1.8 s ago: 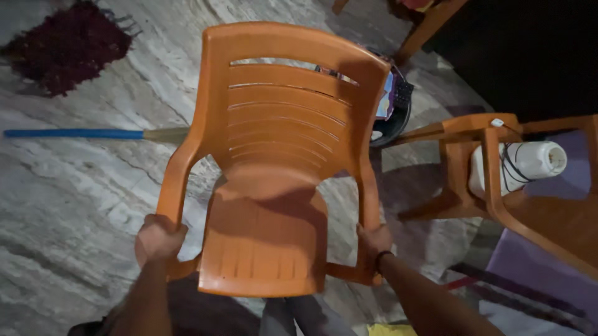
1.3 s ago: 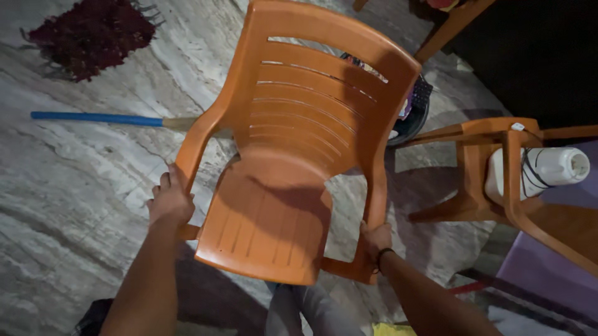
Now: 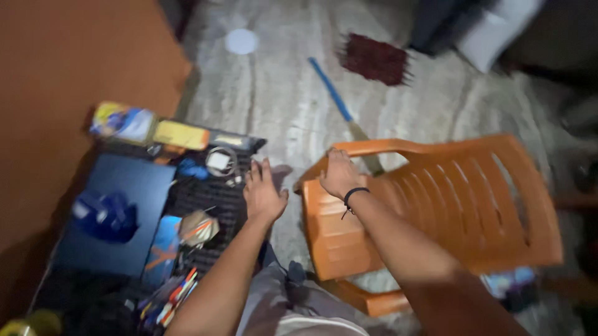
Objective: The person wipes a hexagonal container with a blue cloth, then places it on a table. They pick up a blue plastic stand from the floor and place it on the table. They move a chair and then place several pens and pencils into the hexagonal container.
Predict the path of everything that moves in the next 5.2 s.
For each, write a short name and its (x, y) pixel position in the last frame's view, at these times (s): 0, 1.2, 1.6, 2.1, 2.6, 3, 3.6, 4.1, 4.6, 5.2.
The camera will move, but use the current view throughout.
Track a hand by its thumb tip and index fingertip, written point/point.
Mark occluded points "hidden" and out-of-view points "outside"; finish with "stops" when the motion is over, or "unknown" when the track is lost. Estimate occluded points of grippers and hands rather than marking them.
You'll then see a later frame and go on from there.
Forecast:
orange plastic chair: (392, 213) (230, 319) (230, 319) (230, 319) (230, 319) (230, 319) (230, 319) hidden hidden hidden
hexagonal container: (198, 229) (198, 229) (198, 229) (182, 283) (184, 278) (153, 290) (143, 293) (162, 278) (172, 277) (177, 292)
left hand: (287, 190)/(264, 157) (170, 284)/(110, 301) (160, 304)/(101, 331) (184, 292)/(170, 301) (171, 302)/(152, 298) (154, 305)/(136, 303) (147, 309)/(134, 310) (164, 292)/(156, 296) (65, 283)/(24, 303) outside
right hand: (324, 171)/(332, 150) (178, 245)/(163, 234) (161, 256)/(147, 244) (189, 269)/(179, 257) (193, 247)/(186, 241) (184, 223)/(186, 218) (187, 222)/(178, 218) (164, 266)/(154, 256) (172, 261)/(158, 261) (173, 278)/(163, 277)

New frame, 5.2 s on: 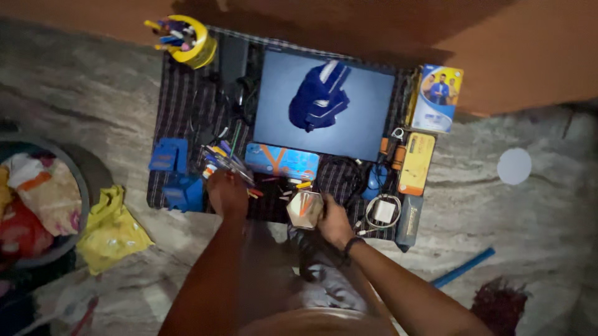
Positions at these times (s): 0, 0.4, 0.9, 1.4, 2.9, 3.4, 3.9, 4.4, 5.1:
hexagonal container: (305, 209) (281, 208) (301, 201) (318, 219) (329, 178) (328, 192) (328, 196) (332, 198) (344, 206)
dark brown pen: hidden hidden (227, 140) (287, 152) (331, 93) (327, 107) (335, 120) (344, 122) hidden
left hand: (234, 174)/(227, 173) (220, 165)/(202, 159) (237, 144)/(229, 142) (288, 159)/(286, 147) (341, 95)/(330, 81) (340, 103)/(327, 97) (337, 130)/(339, 102) (341, 126)/(345, 101) (341, 123)/(338, 107)
right hand: (321, 210)/(320, 196) (305, 207)/(305, 194) (320, 193)/(329, 181) (326, 197)/(323, 183) (340, 106)/(344, 100) (343, 116)/(342, 109) (343, 121)/(343, 114) (358, 95)/(343, 96) (344, 111)/(341, 103)

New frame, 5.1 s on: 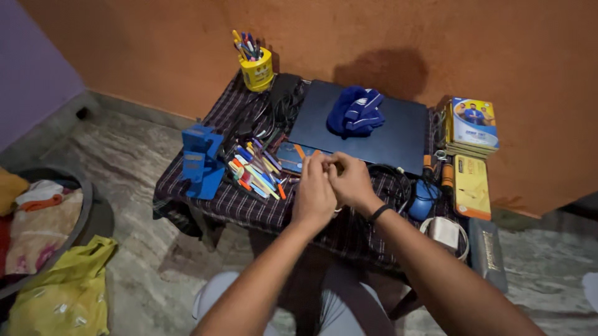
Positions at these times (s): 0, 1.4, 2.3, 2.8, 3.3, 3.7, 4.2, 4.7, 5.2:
hexagonal container: (335, 201) (318, 192) (318, 195) (322, 194) (317, 192) (316, 190) (320, 187) (315, 189) (316, 192)
clear grey pen: hidden (252, 165) (315, 154) (314, 175) (314, 175) (314, 175) hidden hidden hidden
blue-capped pen: hidden hidden hidden hidden (247, 153) (254, 137) (316, 149) (319, 169) (320, 172)
left hand: (328, 170)/(323, 156) (259, 168)/(252, 154) (318, 141)/(322, 138) (311, 163)/(302, 141) (250, 146)/(238, 150) (242, 116)/(234, 118) (326, 156)/(319, 148) (310, 166)/(306, 157) (321, 146)/(313, 132)
right hand: (330, 165)/(327, 160) (331, 173)/(318, 163) (329, 167)/(320, 159) (325, 157)/(324, 147) (332, 152)/(320, 157) (341, 147)/(324, 155) (351, 148)/(330, 155) (323, 160)/(328, 150) (325, 158)/(322, 145)

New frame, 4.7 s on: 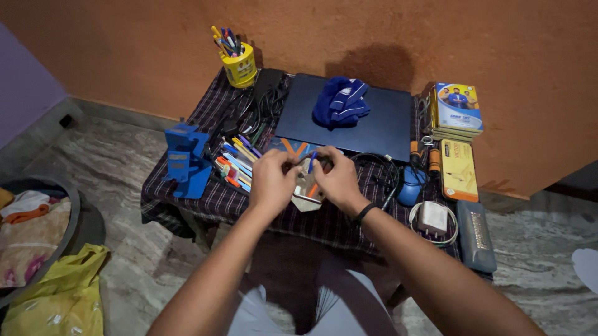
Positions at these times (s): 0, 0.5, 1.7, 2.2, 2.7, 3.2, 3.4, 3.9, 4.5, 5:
yellow-capped pen: (246, 151) (246, 151) hidden hidden (246, 151) (246, 142) (269, 131) (302, 168) (316, 178) hidden
left hand: (301, 166)/(297, 158) (311, 146)/(302, 132) (301, 167)/(294, 161) (268, 155)/(265, 147) (253, 151)/(238, 152) (252, 139)/(247, 146) (273, 144)/(247, 114) (300, 170)/(308, 147) (313, 183)/(307, 175) (239, 156)/(237, 150)
right hand: (314, 160)/(318, 149) (316, 158)/(312, 145) (324, 153)/(314, 142) (304, 161)/(308, 144) (293, 164)/(300, 156) (292, 166)/(300, 158) (309, 153)/(304, 143) (312, 155)/(305, 151) (330, 142)/(304, 144) (307, 158)/(304, 149)

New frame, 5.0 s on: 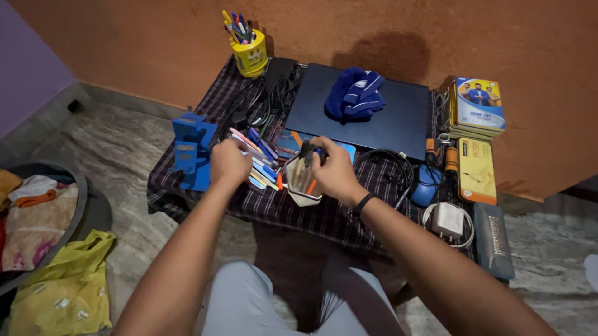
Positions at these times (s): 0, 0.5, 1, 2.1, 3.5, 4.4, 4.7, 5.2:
blue-capped pen: (263, 145) (263, 149) (256, 127) (297, 170) stops
dark-capped clear pen: hidden hidden hidden (237, 155) (284, 154) hidden hidden hidden
orange-capped pen: hidden hidden hidden hidden hidden (239, 168) (243, 161) (287, 160)
left hand: (246, 151)/(244, 146) (252, 149)/(240, 146) (257, 120)/(245, 110) (246, 162)/(236, 161) (292, 168)/(282, 139) (246, 163)/(231, 160) (245, 143)/(234, 151) (289, 157)/(286, 140)
right hand: (314, 154)/(312, 145) (312, 160)/(309, 150) (316, 151)/(311, 151) (302, 159)/(297, 145) (310, 151)/(300, 144) (301, 163)/(298, 149) (299, 163)/(298, 149) (303, 162)/(300, 143)

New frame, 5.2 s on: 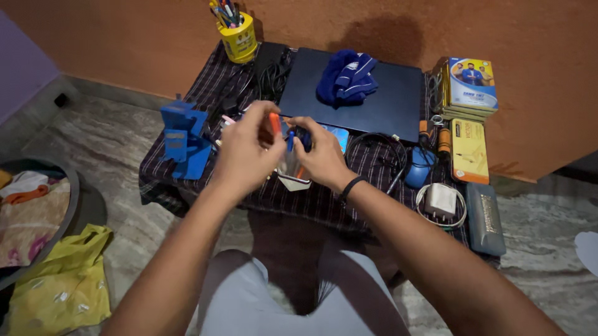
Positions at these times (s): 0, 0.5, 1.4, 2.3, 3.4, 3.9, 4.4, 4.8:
light blue pen: hidden hidden (240, 114) (280, 147) (281, 152) stops
pale yellow pen: hidden hidden (245, 169) (245, 169) (245, 169) (250, 170) (244, 139) (256, 136)
left hand: (279, 133)/(276, 117) (266, 125)/(261, 121) (238, 110)/(232, 113) (272, 144)/(267, 144) (224, 133)/(219, 125) (251, 153)/(238, 146) (244, 129)/(243, 130) (266, 136)/(264, 128)
right hand: (294, 140)/(291, 121) (293, 140)/(292, 125) (289, 140)/(285, 126) (291, 140)/(288, 126) (284, 145)/(286, 127) stops

